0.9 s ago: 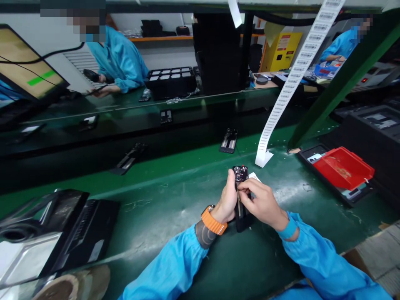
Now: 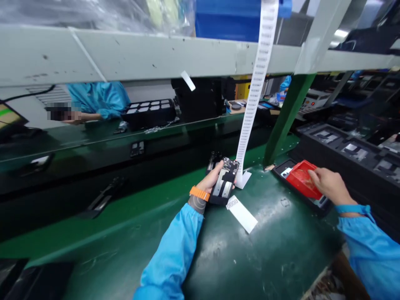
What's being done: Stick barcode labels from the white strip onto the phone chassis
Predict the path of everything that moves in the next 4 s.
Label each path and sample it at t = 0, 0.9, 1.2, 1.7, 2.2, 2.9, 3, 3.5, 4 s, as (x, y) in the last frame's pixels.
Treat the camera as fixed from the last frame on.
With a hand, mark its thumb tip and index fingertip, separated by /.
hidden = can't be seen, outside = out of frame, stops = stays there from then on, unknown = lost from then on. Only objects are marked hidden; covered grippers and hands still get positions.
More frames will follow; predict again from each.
black phone chassis: (224, 181) (217, 203) (220, 205) (225, 214) (234, 215) (211, 205) (214, 205) (216, 202) (224, 191)
long white barcode label strip: (256, 88) (240, 104) (242, 102) (249, 109) (249, 110) (245, 133) stops
small barcode label: hidden hidden hidden hidden (247, 190) (205, 240) (204, 243) (205, 243) hidden
left hand: (223, 160)/(238, 171) (204, 177)/(234, 184) (204, 177)/(238, 182) (210, 179)/(245, 189) (211, 181)/(247, 186) (209, 187)/(214, 189) (211, 188)/(216, 189) (211, 186)/(216, 190) (187, 178)/(198, 183)
right hand: (312, 172)/(318, 179) (315, 172)/(316, 174) (318, 168)/(319, 166) (248, 194)/(242, 189) (253, 195)/(250, 200) (202, 239)/(210, 239) (203, 240)/(209, 241) (204, 242)/(210, 244) (223, 212)/(221, 200)

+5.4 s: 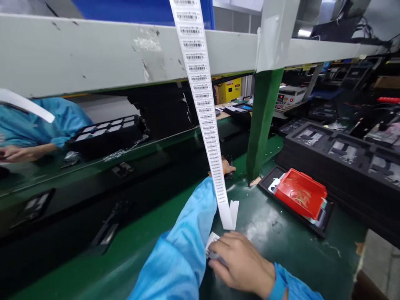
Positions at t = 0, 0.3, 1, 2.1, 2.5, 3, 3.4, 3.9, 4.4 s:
black phone chassis: hidden (201, 173) (200, 293) outside outside outside outside (196, 241) (201, 267)
short white label sheet: (212, 244) (217, 267) hidden hidden hidden hidden outside stops
right hand: (214, 263)/(211, 257) (219, 247)/(213, 239) (210, 254)/(212, 252) (209, 284)/(209, 295) (198, 292)/outside (193, 297)/outside (194, 299)/outside (308, 183)/(317, 196) (242, 222)/(238, 213)

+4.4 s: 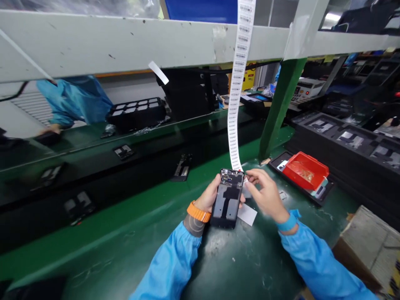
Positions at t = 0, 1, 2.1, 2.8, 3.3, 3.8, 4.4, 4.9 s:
black phone chassis: (227, 198) (225, 208) (201, 206) (203, 200) (193, 187) (174, 166) (154, 145) (154, 145)
black phone chassis: (182, 167) (182, 167) (182, 167) (182, 167) (182, 167) (182, 167) (205, 148) (227, 215)
long white barcode label strip: (236, 88) (239, 99) (243, 95) stops
short white label sheet: (247, 214) (247, 214) (247, 214) (247, 214) (247, 214) (221, 195) (229, 215) (237, 222)
small barcode label: hidden (250, 178) (205, 239) hidden hidden hidden hidden hidden
left hand: (219, 170)/(245, 181) (208, 177)/(244, 180) (205, 180)/(207, 187) (185, 178)/(198, 187) (175, 183)/(177, 184) unknown
right hand: (255, 179)/(252, 173) (254, 185)/(255, 187) (206, 232)/(218, 228) (213, 226)/(215, 213) (226, 195)/(223, 192) (225, 205)/(221, 206) (225, 196)/(224, 202) (231, 189)/(233, 192)

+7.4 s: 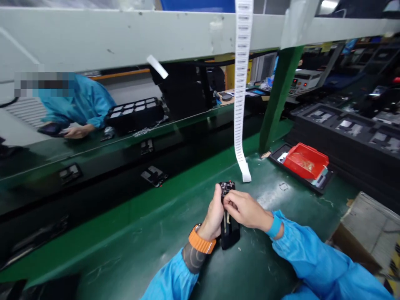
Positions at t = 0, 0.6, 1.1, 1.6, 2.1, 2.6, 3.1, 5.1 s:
black phone chassis: (229, 215) (230, 180) (233, 185) (236, 192) (237, 191) (203, 209) (175, 213) (162, 131)
long white barcode label strip: (240, 88) (240, 88) (236, 77) (240, 81) (244, 81) (243, 88) stops
small barcode label: hidden hidden hidden hidden hidden (260, 167) (214, 219) hidden
left hand: (219, 184)/(236, 194) (235, 162)/(238, 167) (227, 164)/(246, 174) (224, 171)/(249, 167) (221, 165)/(255, 179) (201, 175)/(211, 180) (208, 171)/(213, 174) (183, 147)/(181, 142)
right hand: (226, 206)/(226, 211) (308, 154)/(309, 161) (253, 167)/(251, 161) (254, 171)/(249, 168) (257, 172)/(250, 172) (260, 169)/(263, 169) (212, 217)/(219, 218) (227, 184)/(226, 184)

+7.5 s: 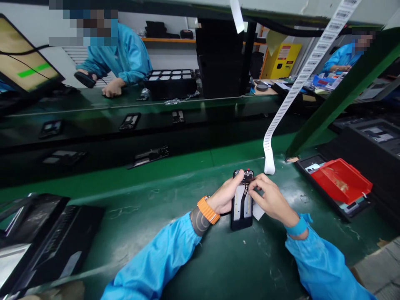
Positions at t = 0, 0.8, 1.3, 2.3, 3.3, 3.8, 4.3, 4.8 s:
black phone chassis: (242, 200) (245, 204) (246, 204) (253, 165) (263, 192) (239, 185) (223, 189) (212, 175)
long white barcode label strip: (299, 83) (299, 83) (299, 83) (299, 83) (340, 38) (300, 98) stops
short white label sheet: (258, 211) (258, 211) (258, 211) (258, 211) (258, 211) (258, 211) (258, 211) (250, 202)
small barcode label: hidden hidden hidden hidden (282, 171) (266, 191) (224, 224) hidden
left hand: (244, 169)/(253, 181) (236, 166)/(252, 183) (238, 167)/(250, 186) (255, 138)/(269, 152) (255, 152)/(286, 169) (229, 157)/(237, 168) (231, 164)/(235, 168) (197, 153)/(210, 159)
right hand: (251, 190)/(250, 193) (244, 194)/(237, 193) (244, 195)/(240, 198) (346, 170)/(342, 174) (290, 175)/(284, 174) (268, 193)/(270, 191) (222, 220)/(230, 222) (246, 189)/(247, 188)

